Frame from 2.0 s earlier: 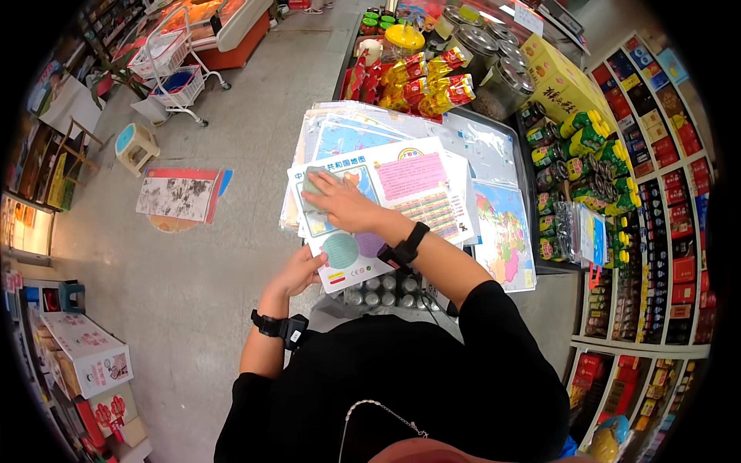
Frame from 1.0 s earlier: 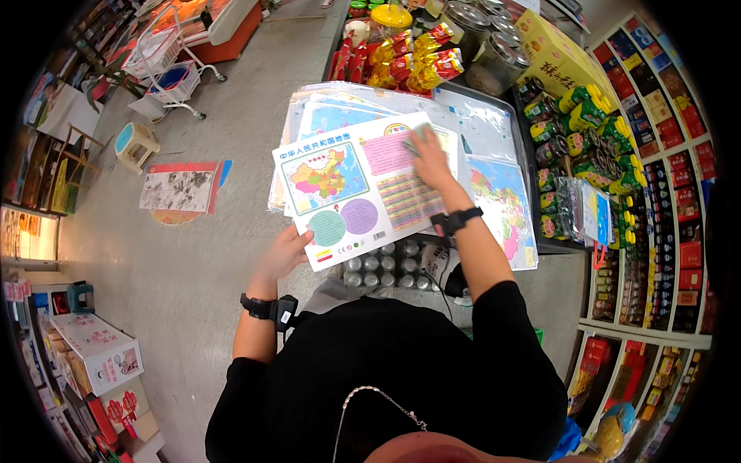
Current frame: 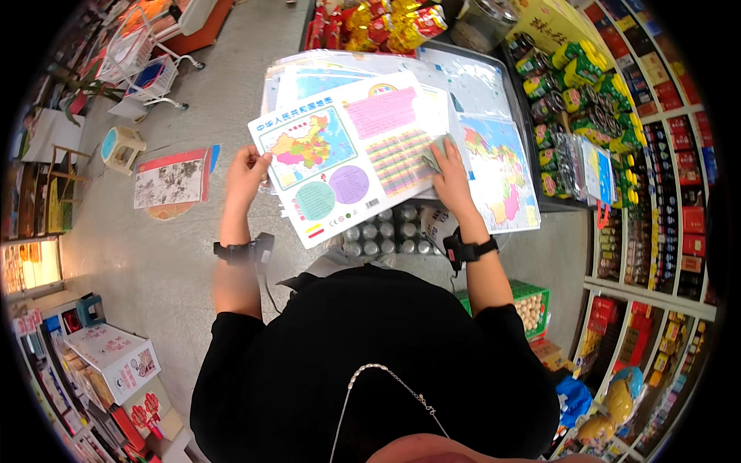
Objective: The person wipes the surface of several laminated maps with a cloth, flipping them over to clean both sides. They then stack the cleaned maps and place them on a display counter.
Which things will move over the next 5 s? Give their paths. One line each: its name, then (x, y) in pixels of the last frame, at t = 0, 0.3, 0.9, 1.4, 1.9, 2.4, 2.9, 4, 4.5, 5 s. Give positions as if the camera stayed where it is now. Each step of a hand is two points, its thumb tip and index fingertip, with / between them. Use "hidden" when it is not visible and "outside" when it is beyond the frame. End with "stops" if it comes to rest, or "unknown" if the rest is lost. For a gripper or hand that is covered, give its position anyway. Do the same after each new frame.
green cleaning cloth: (438, 154) (402, 144) (343, 184) (444, 153) (458, 152) hidden hidden hidden (526, 175) (413, 150)
laminated China map: (353, 154) (354, 150) (355, 149) (356, 149) (354, 144) (562, 88) (526, 165) (492, 172) (500, 169) (500, 169)
laminated China map: (318, 87) (318, 87) (318, 87) (318, 87) (318, 87) (318, 87) (318, 87) (318, 87) (362, 143) (357, 138)
left hand: (268, 153)/(264, 153) (267, 152)/(269, 142) (272, 156)/(273, 141) (280, 154)/(285, 142) (278, 148)/(289, 129) (233, 161)/(229, 150) (241, 185)/(232, 176) (252, 176)/(239, 161) (287, 169)/(259, 152) (284, 162)/(261, 146)
right hand: (439, 174)/(431, 145) (407, 172)/(395, 141) (369, 195)/(338, 188) (451, 170)/(440, 145) (465, 187)/(455, 160) (582, 186)/(587, 183) (572, 206)/(575, 205) (534, 203)/(543, 201) (524, 170)/(529, 165) (394, 184)/(394, 156)

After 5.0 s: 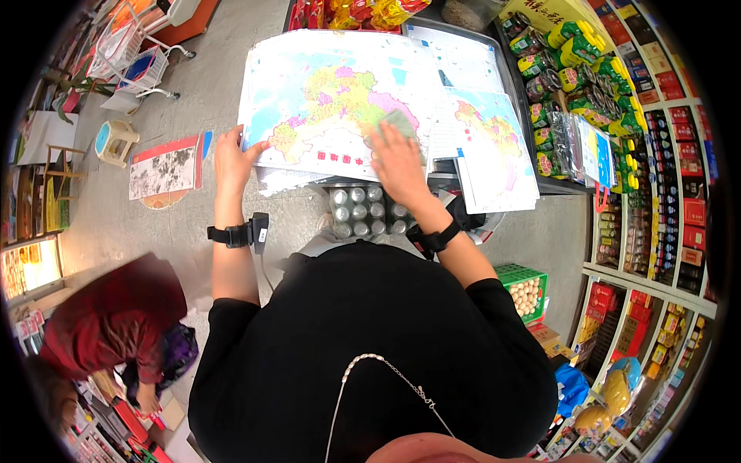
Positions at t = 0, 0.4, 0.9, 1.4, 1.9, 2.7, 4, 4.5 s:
green cleaning cloth: (396, 125) (402, 111) (421, 102) (368, 78) (280, 73) (281, 97) (381, 148) (273, 123)
left hand: (264, 142)/(242, 128) (250, 129)/(253, 125) (256, 135)/(261, 123) (256, 137)/(261, 125) (257, 137)/(262, 124) (252, 137)/(260, 125) (246, 127)/(259, 124) (256, 134)/(259, 122)
right hand: (377, 161)/(376, 132) (363, 138)/(375, 108) (391, 114)/(400, 92) (360, 104)/(355, 79) (292, 103)/(268, 84) (297, 123)/(271, 107) (383, 186)/(364, 157) (297, 151)/(262, 136)

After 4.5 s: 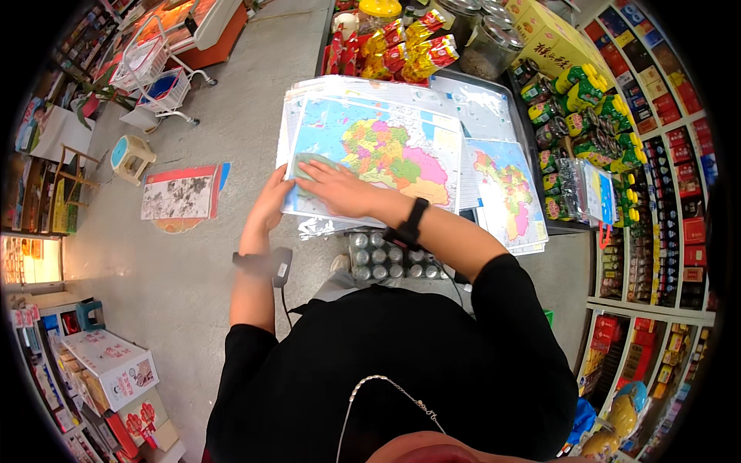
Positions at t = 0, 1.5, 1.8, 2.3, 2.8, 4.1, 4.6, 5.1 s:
green cleaning cloth: (310, 168) (453, 211) (531, 205) (539, 134) (395, 171) (401, 113) (327, 118) (345, 127)
laminated China map: (376, 159) (384, 170) (424, 168) (408, 161) (367, 170) stops
left hand: (292, 176)/(293, 164) (288, 184)/(293, 169) (284, 177)/(264, 144) (293, 178)/(300, 170) (303, 211)/(304, 197) (312, 219)/(313, 201) stops
right hand: (332, 197)/(300, 179) (457, 235)/(448, 218) (533, 217)/(534, 203) (529, 141)/(538, 124) (384, 194)/(387, 164) (391, 126)/(395, 104) (337, 139)/(321, 119) (352, 153)/(339, 130)

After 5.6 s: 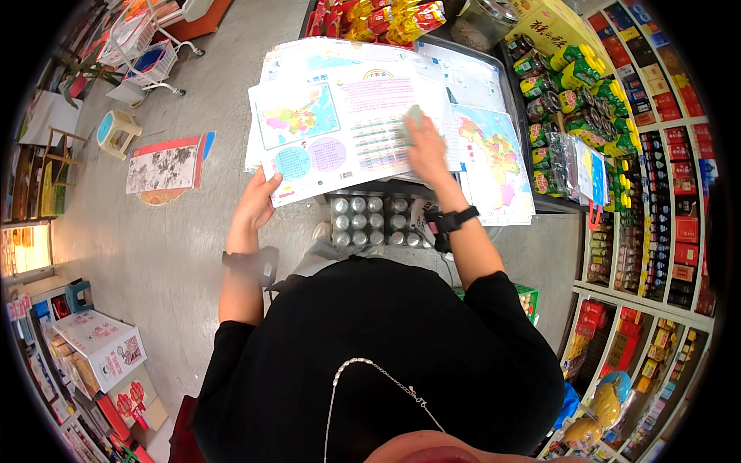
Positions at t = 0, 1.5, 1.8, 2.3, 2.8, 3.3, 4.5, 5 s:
green cleaning cloth: (413, 122) (498, 164) (504, 169) (472, 154) (450, 124) (423, 126) (377, 83) (431, 88)
laminated China map: (345, 131) (369, 153) (410, 130) (376, 114) (364, 122) (362, 127) stops
left hand: (281, 174)/(283, 159) (240, 172)/(259, 159) (221, 151)/(248, 135) (278, 136)/(278, 125) (279, 137)/(271, 128) (276, 137)/(272, 135) (284, 141)/(280, 142) (279, 143)/(275, 144)
right hand: (408, 147)/(404, 118) (473, 167)/(503, 146) (508, 161)/(509, 156) (475, 130)/(470, 128) (456, 116)/(458, 111) (403, 140)/(412, 116) (348, 104)/(368, 81) (387, 93)/(415, 83)

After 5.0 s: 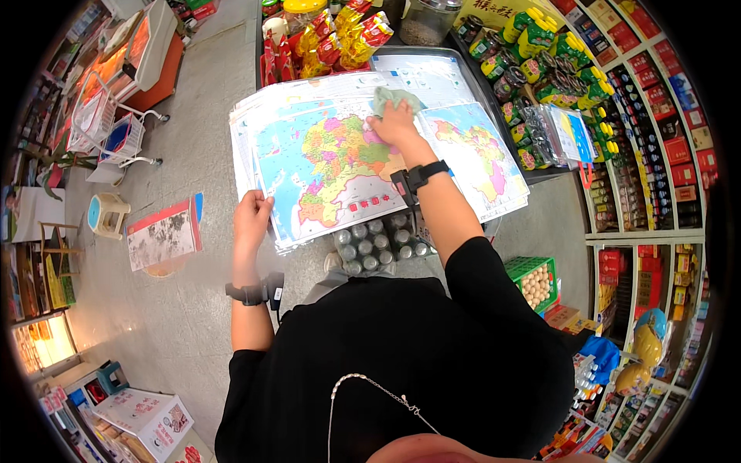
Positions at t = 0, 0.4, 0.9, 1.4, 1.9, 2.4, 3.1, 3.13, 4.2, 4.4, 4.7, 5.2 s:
green cleaning cloth: (396, 103) (266, 137) (335, 134) (422, 159) (344, 192) (266, 137) (429, 168) (430, 170) (488, 181) (511, 208) (543, 248) (519, 227)
laminated China map: (340, 163) (349, 164) (344, 166) (341, 161) (340, 159) (345, 159) (342, 163) (341, 163) (370, 153) (415, 175) (463, 195) (491, 162)
laminated China map: (372, 173) (372, 173) (372, 173) (372, 173) (372, 173) (372, 173) (372, 173) (372, 173) (372, 173) (372, 173) (372, 173) (347, 155)
left hand: (268, 201)/(265, 202) (266, 199)/(262, 200) (266, 199)/(261, 200) (265, 199)/(261, 199) (255, 185)/(265, 192) (266, 188)/(271, 195) (259, 198)/(259, 199) (258, 197)/(259, 198) (263, 186)/(269, 174) (301, 174)/(306, 164) (362, 165)/(366, 154) (260, 179)/(231, 164)
right hand: (356, 121)/(379, 102) (274, 176)/(269, 139) (330, 174)/(331, 140) (415, 187)/(413, 161) (373, 209)/(344, 197) (288, 153)/(264, 139) (436, 195)/(421, 167) (437, 196)/(424, 169) (490, 172)/(485, 168) (504, 199)/(487, 193) (532, 240)/(524, 229) (521, 213)/(516, 211)

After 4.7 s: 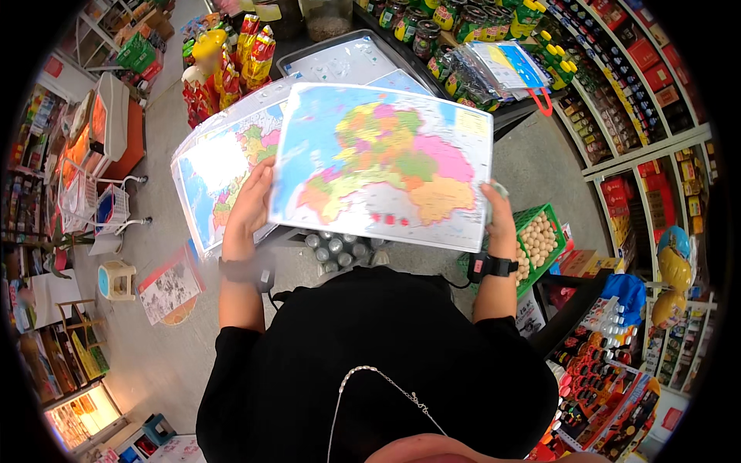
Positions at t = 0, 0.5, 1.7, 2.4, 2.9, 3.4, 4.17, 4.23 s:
green cleaning cloth: (498, 191) (475, 179) (283, 166) (264, 173) (230, 180) (220, 179) (205, 178) (203, 185)
laminated China map: (384, 163) (429, 122) (413, 125) stops
laminated China map: (241, 168) (259, 167) (265, 187) (272, 173) (278, 185) stops
left hand: (269, 170)/(276, 159) (207, 210)/(181, 205) (218, 244)/(222, 238) (219, 215)/(199, 200) (271, 175)/(245, 157) unknown
right hand: (485, 186)/(476, 178) (475, 163)/(471, 163) (288, 198)/(281, 169) (359, 167)/(366, 175) (363, 194)/(361, 199) (357, 194)/(347, 193) stops

